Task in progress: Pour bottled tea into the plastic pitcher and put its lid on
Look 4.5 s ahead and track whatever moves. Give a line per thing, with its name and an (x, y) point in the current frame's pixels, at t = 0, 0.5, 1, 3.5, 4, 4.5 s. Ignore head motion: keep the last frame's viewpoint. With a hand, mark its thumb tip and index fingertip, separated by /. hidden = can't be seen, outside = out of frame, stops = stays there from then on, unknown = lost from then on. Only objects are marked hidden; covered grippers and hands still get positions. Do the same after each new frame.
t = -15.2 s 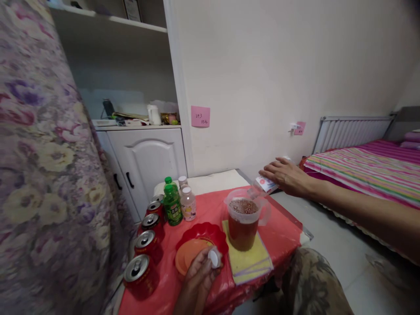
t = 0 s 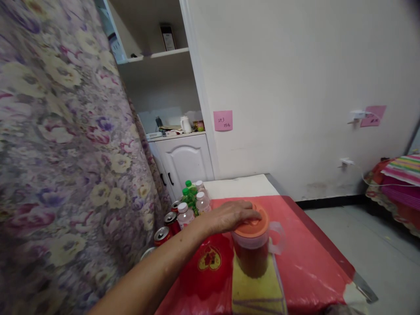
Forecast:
orange pitcher lid: (251, 220) (251, 221) (242, 220) (245, 223) (239, 223) (235, 223)
clear plastic pitcher: (252, 249) (252, 249) (252, 249) (250, 247) (246, 246) (242, 246)
left hand: (248, 222)/(259, 226) (248, 218)/(258, 212) (216, 254)/(223, 254) unknown

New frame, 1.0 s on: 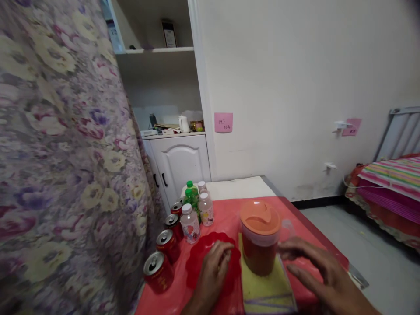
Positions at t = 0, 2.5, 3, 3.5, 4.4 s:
orange pitcher lid: (260, 217) (258, 221) (253, 221) (249, 220) (262, 218)
right hand: (288, 257)/(277, 242) (255, 219)/(257, 220) (252, 220)/(251, 213) (251, 228)/(244, 210) (284, 232)/(279, 231)

